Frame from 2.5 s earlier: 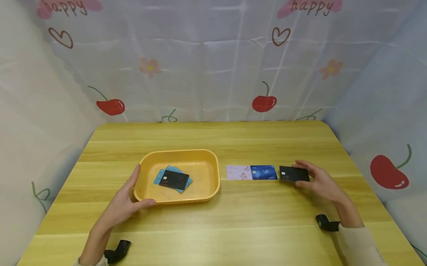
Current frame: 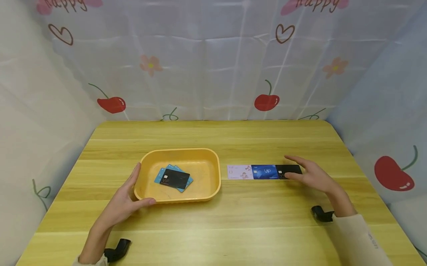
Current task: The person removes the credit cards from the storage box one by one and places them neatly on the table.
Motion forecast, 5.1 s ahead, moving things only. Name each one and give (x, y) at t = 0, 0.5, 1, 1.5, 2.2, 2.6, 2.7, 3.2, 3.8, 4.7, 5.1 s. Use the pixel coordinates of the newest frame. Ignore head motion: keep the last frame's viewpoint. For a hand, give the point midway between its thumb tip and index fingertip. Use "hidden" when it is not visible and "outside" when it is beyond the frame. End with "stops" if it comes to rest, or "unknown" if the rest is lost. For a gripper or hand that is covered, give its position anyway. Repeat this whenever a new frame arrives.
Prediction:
black VIP card: (175, 178) (175, 178) (175, 178) (175, 178) (175, 178) (172, 177) (172, 177) (172, 177) (172, 175) (175, 172) (184, 168)
right hand: (286, 165) (255, 166) (220, 168) (189, 170) (175, 169) (175, 171) (176, 171) (178, 170) (178, 168) (179, 166) (188, 163)

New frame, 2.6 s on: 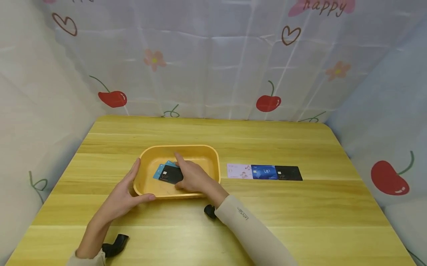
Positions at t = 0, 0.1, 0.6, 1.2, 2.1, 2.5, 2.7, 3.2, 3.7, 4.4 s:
black VIP card: (172, 174) (172, 174) (173, 174) (173, 172) (176, 169) (185, 166) (191, 167) (206, 173) (227, 178) (246, 190)
right hand: (176, 169) (177, 169) (179, 167) (179, 166) (180, 164) (189, 161) (195, 162) (210, 170) (233, 175) (252, 186)

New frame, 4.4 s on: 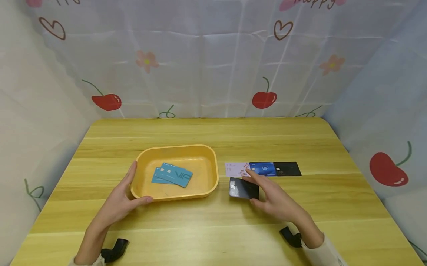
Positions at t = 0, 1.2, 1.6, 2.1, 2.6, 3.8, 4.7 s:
right hand: (250, 184) (245, 184) (244, 183) (244, 181) (245, 180) (223, 173) (184, 175)

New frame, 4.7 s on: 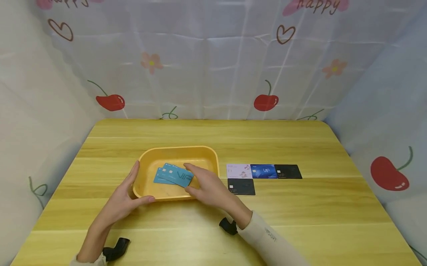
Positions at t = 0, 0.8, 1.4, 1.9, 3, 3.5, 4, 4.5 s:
teal VIP card: (177, 175) (177, 175) (174, 174) (176, 184) (174, 176) (173, 174) stops
right hand: (186, 176) (176, 171) (182, 171) (182, 169) (180, 172) (180, 170) (175, 171) (175, 171)

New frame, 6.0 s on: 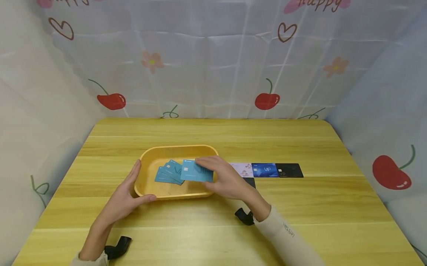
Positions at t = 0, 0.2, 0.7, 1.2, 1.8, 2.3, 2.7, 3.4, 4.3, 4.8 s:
teal VIP card: (197, 171) (207, 172) (231, 178) (247, 182) (266, 187) (273, 190) (271, 188) (268, 187) (262, 185) (263, 184)
right hand: (201, 172) (210, 173) (233, 179) (250, 183) (268, 188) (275, 189) (273, 187) (272, 185) (253, 182) (254, 181)

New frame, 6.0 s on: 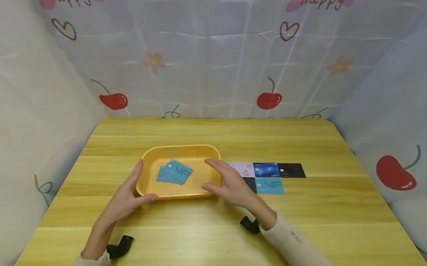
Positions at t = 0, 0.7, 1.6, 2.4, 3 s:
right hand: (206, 173) (184, 166) (177, 175) (181, 173) (181, 170)

